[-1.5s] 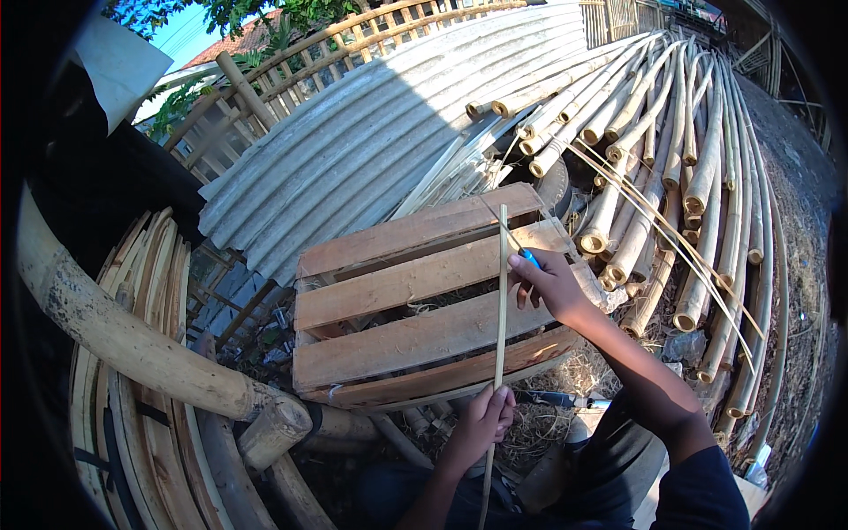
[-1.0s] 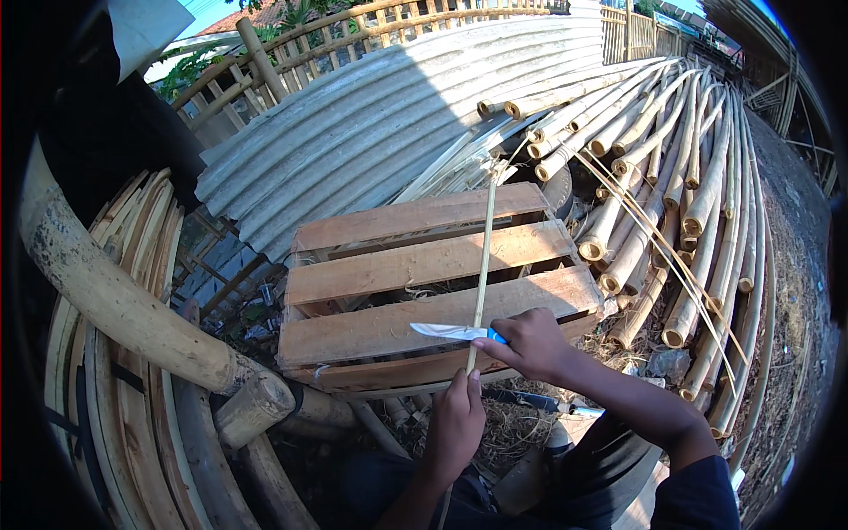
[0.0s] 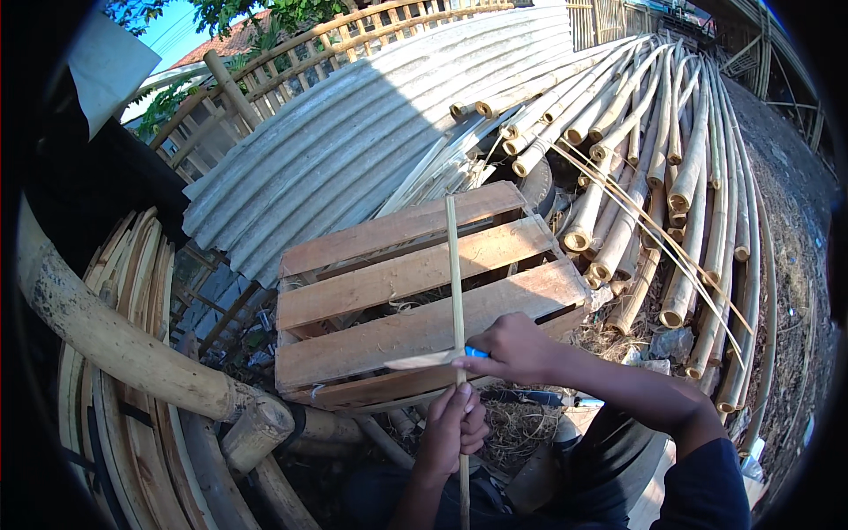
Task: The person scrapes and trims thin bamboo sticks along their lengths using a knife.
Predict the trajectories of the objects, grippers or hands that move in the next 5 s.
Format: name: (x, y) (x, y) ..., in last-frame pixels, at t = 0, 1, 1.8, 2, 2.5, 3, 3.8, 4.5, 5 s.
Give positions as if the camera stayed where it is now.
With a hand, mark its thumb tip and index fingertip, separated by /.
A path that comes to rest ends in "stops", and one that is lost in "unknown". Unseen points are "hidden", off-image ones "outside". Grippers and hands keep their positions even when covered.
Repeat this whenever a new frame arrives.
thin bamboo stick: (460, 347) (442, 339) (470, 329) (470, 321) (458, 326) (465, 321) (483, 322) (464, 314) (489, 324)
blue-handled knife: (448, 356) (458, 305) (479, 275) (466, 335) (459, 356) (461, 343) (512, 228) (488, 258) (516, 224)
left hand: (465, 381)/(471, 408) (452, 375)/(458, 399) (473, 387)/(476, 409) (466, 388)/(471, 404) (461, 388)/(470, 406) (471, 386)/(477, 406) (489, 383)/(496, 397) (467, 385)/(474, 404) (487, 397)/(489, 421)
right hand: (456, 353)/(486, 348) (468, 319)/(493, 327) (483, 290)/(513, 293) (472, 349)/(500, 329) (465, 366)/(490, 345) (473, 321)/(497, 318) (487, 280)/(520, 277) (482, 282)/(509, 303) (512, 234)/(535, 251)

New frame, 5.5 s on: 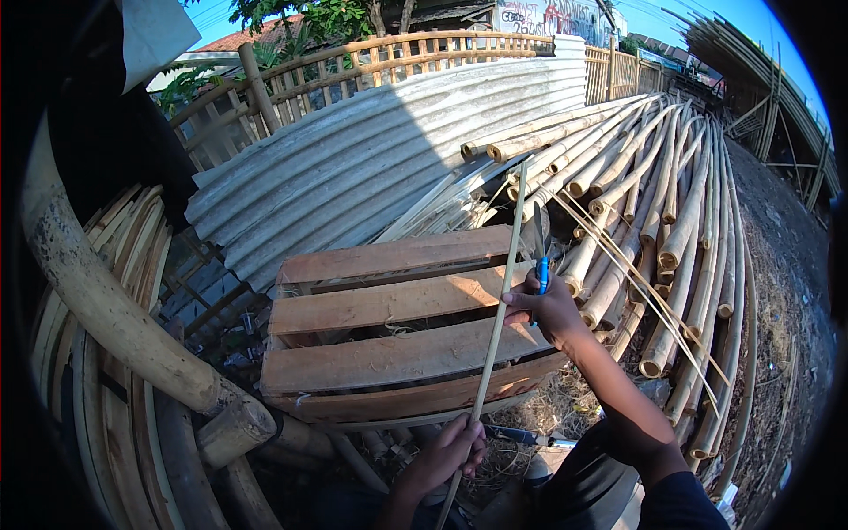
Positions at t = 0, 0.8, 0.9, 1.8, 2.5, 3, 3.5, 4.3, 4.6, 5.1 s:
thin bamboo stick: (494, 344) (446, 354) (454, 354) (481, 345) (441, 362) (456, 377) stops
blue-handled knife: (541, 254) (438, 379) (449, 366) (532, 259) (452, 346) (453, 371) (454, 366) (506, 281) (487, 309) (481, 297)
left hand: (477, 422)/(485, 433) (445, 412)/(446, 403) (447, 411)/(449, 401) (475, 421)/(471, 408) (430, 402)/(446, 419) (448, 406)/(459, 425) (449, 408)/(458, 424) (452, 407)/(462, 416) (461, 408)/(463, 391) (452, 410)/(453, 383)
right hand: (510, 291)/(537, 286) (446, 390)/(471, 377) (450, 371)/(477, 363) (527, 271)/(540, 279) (458, 358)/(480, 367) (461, 375)/(488, 364) (461, 373)/(482, 361) (493, 302)/(497, 320) (463, 341)/(490, 350) (481, 313)/(498, 327)

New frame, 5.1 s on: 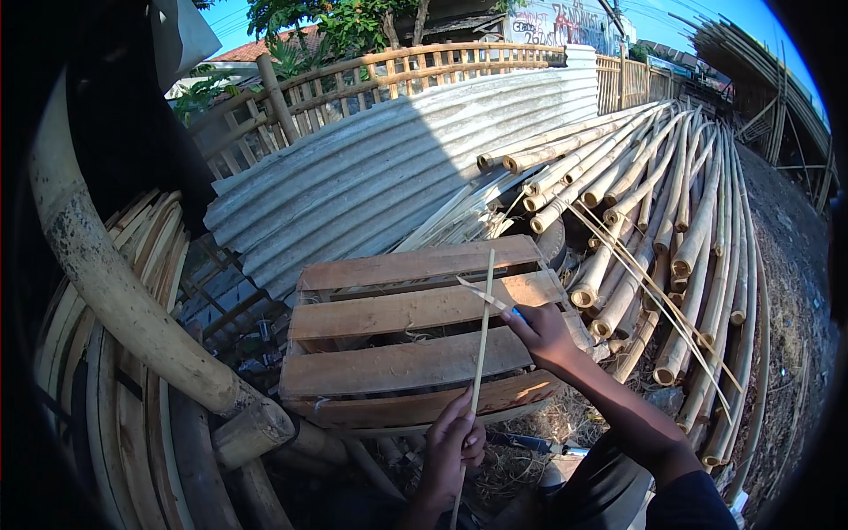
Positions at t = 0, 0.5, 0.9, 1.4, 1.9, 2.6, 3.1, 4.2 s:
thin bamboo stick: (477, 382) (496, 388) (457, 359) (449, 369) (450, 370) (461, 384) (460, 382) (486, 390)
blue-handled knife: (500, 305) (536, 284) (458, 371) (469, 341) (440, 402) (470, 336) (459, 373) (522, 286)
left hand: (469, 415)/(471, 389) (486, 418)/(496, 403) (456, 406)/(472, 406) (450, 416)/(453, 417) (450, 413)/(451, 418) (459, 420)/(454, 428) (458, 418)/(454, 426) (480, 424)/(475, 433)
right hand: (500, 319)/(516, 334) (503, 319)/(529, 325) (472, 375)/(487, 382) (471, 351)/(492, 361) (457, 396)/(483, 395) (462, 373)/(492, 375) (465, 382)/(494, 375) (505, 321)/(528, 320)

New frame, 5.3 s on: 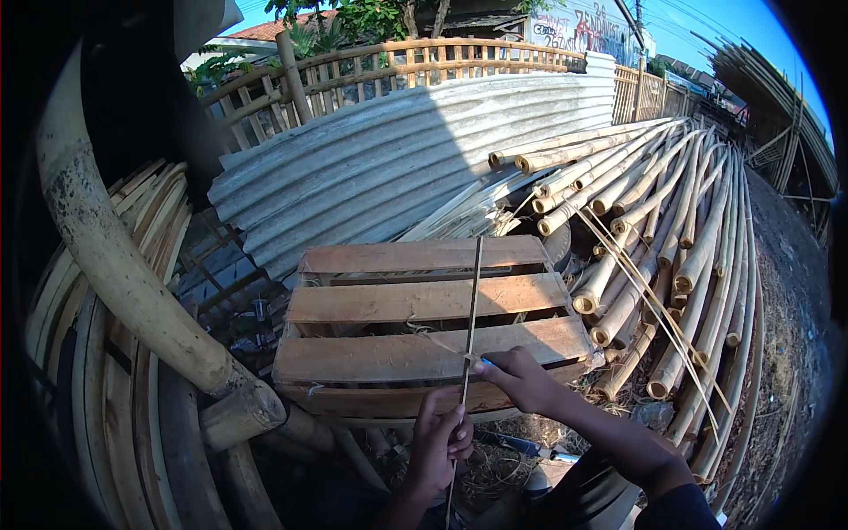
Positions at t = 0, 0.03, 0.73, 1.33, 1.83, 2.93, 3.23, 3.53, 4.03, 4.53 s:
thin bamboo stick: (465, 379) (465, 379) (475, 378) (490, 383) (482, 388) (476, 391) (506, 381) (500, 369) (471, 364) (467, 362)
blue-handled knife: (470, 356) (473, 362) (501, 327) (532, 277) (531, 288) (523, 293) (551, 273) (526, 293) (480, 337) (464, 371)
left hand: (459, 406)/(462, 392) (460, 407)/(462, 393) (471, 415)/(472, 406) (479, 417)/(479, 405) (474, 412)/(485, 405) (469, 410)/(488, 413) (481, 417)/(500, 419) (493, 420)/(502, 415) (466, 408)/(466, 391) (465, 410)/(467, 396)
right hand: (475, 367)/(493, 383) (474, 371)/(492, 384) (496, 340)/(516, 350) (534, 281)/(543, 305) (497, 325)/(522, 329) (512, 316)/(521, 327) (516, 310)/(541, 315) (532, 298)/(537, 332) (479, 357)/(501, 364) (479, 365)/(499, 368)

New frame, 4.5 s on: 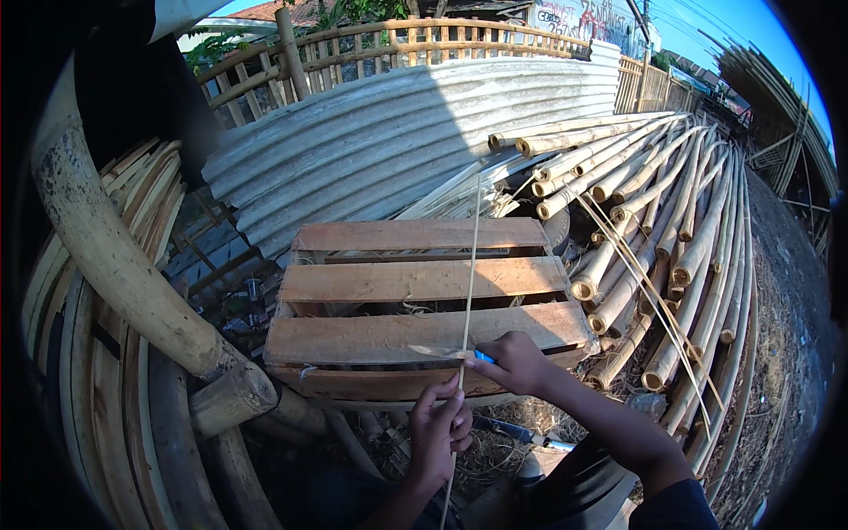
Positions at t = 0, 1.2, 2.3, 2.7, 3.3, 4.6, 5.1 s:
thin bamboo stick: (465, 344) (490, 363) (485, 329) (474, 333) (470, 345) (469, 354) (487, 358)
blue-handled knife: (461, 354) (532, 264) (491, 297) (465, 357) (488, 306) (476, 318) (539, 263)
left hand: (462, 395)/(464, 380) (468, 402)/(473, 390) (466, 399)/(470, 384) (462, 396)/(464, 379) (465, 401)/(465, 385) (468, 404)/(467, 386) (474, 410)/(475, 394)
right hand: (476, 348)/(497, 351) (514, 282)/(526, 302) (494, 309)/(515, 327) (481, 350)/(502, 352) (484, 317)/(506, 329) (483, 330)/(501, 331) (520, 284)/(532, 285)

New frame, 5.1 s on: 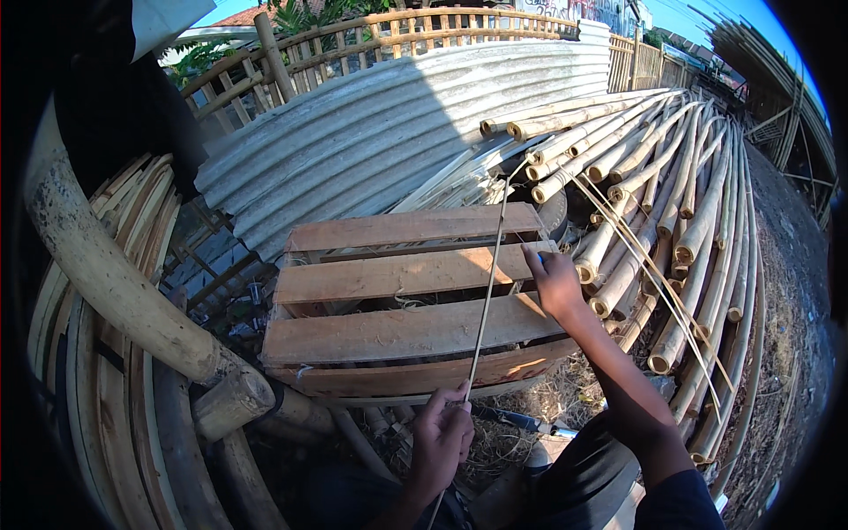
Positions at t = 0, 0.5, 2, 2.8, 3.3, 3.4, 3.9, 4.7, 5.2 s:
thin bamboo stick: (477, 351) (476, 328) (521, 305) (639, 126) (521, 129) (511, 74) (373, 71) (387, 120) (420, 113)
blue-handled knife: (527, 252) (479, 304) (570, 222) (706, 180) (561, 144) (536, 141) (488, 225) (477, 276) (432, 316)
left hand: (466, 405)/(467, 388) (463, 407)/(460, 389) (497, 351)/(500, 331) (545, 237)/(543, 215) (480, 292)/(488, 293) (455, 293)/(463, 291) (369, 304)/(388, 300) (390, 320)/(398, 307) (412, 332)/(411, 330)
right hand: (509, 274)/(522, 274) (480, 309)/(505, 313) (572, 256)/(589, 221) (699, 217)/(707, 210) (514, 168)/(537, 173) (488, 168)/(511, 177) (483, 242)/(470, 249) (461, 282)/(478, 294) (440, 328)/(467, 316)

